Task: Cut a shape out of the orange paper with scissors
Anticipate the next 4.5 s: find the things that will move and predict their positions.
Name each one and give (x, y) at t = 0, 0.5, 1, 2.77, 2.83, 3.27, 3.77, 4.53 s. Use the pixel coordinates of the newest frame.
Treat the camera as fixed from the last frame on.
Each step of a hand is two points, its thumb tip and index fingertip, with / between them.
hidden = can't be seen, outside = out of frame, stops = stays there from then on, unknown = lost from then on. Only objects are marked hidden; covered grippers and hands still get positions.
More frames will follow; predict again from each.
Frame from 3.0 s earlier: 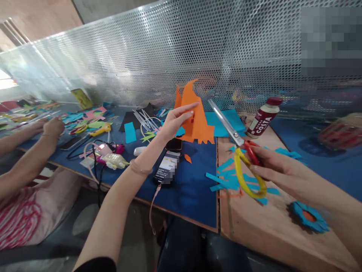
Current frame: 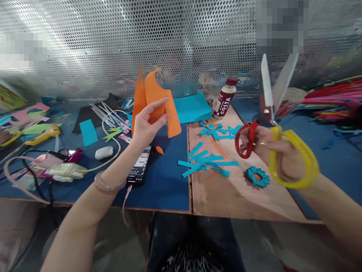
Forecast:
orange paper sheet: (155, 100) (169, 106) (183, 119) (194, 120) (194, 120) (197, 118) (201, 114) (206, 119)
scissors with red and yellow handles: (273, 123) (240, 119) (235, 143) hidden hidden hidden (238, 153) (233, 156)
left hand: (170, 117)/(168, 100) (177, 125)/(178, 104) (188, 137)/(193, 112) (192, 141)/(191, 125) (191, 141)/(191, 125) (193, 147)/(196, 136) (194, 143)/(193, 121) (194, 140)/(196, 122)
right hand: (255, 141)/(247, 136) (225, 128)/(225, 124) (233, 151)/(229, 149) unknown

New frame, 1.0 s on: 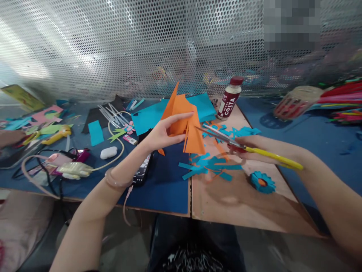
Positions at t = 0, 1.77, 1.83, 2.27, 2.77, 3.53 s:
orange paper sheet: (182, 121) (193, 122) (194, 122) (196, 121) (200, 116) (205, 121)
scissors with red and yellow handles: (238, 146) hidden hidden hidden (240, 157) (235, 160)
left hand: (187, 139)/(193, 114) (191, 143)/(191, 127) (191, 143)/(191, 127) (192, 150)/(195, 138) (193, 146)/(192, 124) (191, 144)/(195, 125)

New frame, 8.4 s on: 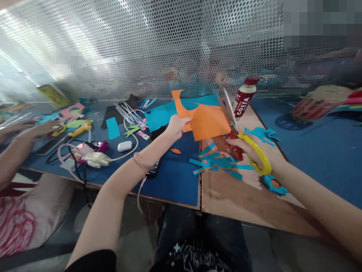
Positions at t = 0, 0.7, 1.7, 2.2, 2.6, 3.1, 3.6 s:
orange paper sheet: (204, 118) (189, 87) (194, 85) stops
scissors with red and yellow handles: (238, 136) (208, 147) (214, 150) stops
left hand: (195, 117)/(194, 113) (179, 90)/(176, 77) (183, 87)/(176, 67) (188, 92)/(179, 72) stops
right hand: (227, 140)/(232, 146) (206, 161)/(214, 173) (208, 159)/(210, 161) (209, 157)/(210, 159) (208, 158)/(210, 160) stops

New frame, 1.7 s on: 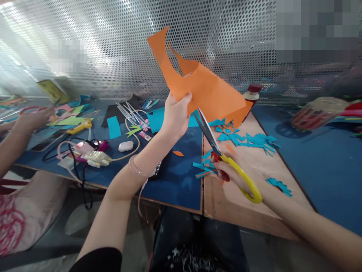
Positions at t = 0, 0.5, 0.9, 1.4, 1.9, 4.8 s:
left hand: (192, 91)/(185, 71) (196, 96)/(189, 76) (195, 98)/(188, 76) (195, 96)/(188, 77) (195, 98)/(187, 76) (191, 96)/(192, 95)
right hand: (213, 163)/(215, 165) (213, 161)/(214, 163) (213, 162)/(214, 164) (213, 162)/(214, 164) (214, 163)/(216, 166) (214, 162)/(222, 175)

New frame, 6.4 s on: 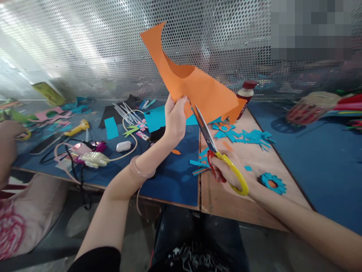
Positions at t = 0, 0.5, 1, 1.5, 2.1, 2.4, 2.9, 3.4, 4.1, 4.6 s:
orange paper sheet: (196, 87) (196, 88) (195, 89) (194, 88) (176, 85) (177, 92) (188, 101) (202, 111) (203, 107) (213, 113)
scissors with red and yellow handles: (214, 151) (215, 151) (215, 151) (215, 151) (211, 151) (214, 146) (224, 123) (223, 120) (227, 115) (238, 126)
left hand: (186, 94)/(186, 95) (184, 96)/(186, 96) (183, 98)/(186, 93) (184, 96)/(187, 94) (170, 90)/(170, 81) (175, 93)/(175, 87) (196, 98)/(198, 91) (207, 110)/(214, 114) (212, 107)/(210, 96) (228, 123)/(220, 110)
right hand: (210, 161)/(218, 167) (210, 160)/(217, 167) (205, 155)/(215, 163) (206, 151)/(214, 163) (203, 158)/(209, 163) (209, 152)/(214, 153) (223, 137)/(222, 128) (219, 137)/(222, 127) (220, 138)/(230, 116) (222, 141)/(238, 121)

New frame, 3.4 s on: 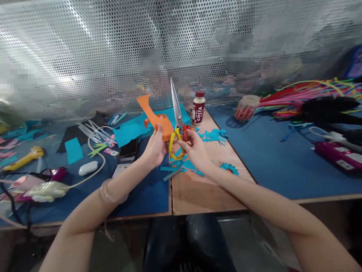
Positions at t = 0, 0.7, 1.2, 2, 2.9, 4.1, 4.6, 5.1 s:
orange paper sheet: (158, 121) (154, 118) (164, 122) hidden (145, 109) (161, 116) stops
scissors with red and yellow handles: (179, 125) (178, 122) (189, 129) (192, 133) (178, 147) stops
left hand: (161, 119)/(171, 121) (158, 117)/(161, 108) (174, 128)/(171, 118) unknown
right hand: (178, 141)/(180, 132) (176, 141)/(182, 122) (179, 144)/(189, 125) (184, 142)/(186, 145) (179, 160)/(181, 166) (177, 158)/(178, 163) (177, 157)/(178, 162) (175, 160)/(177, 164)

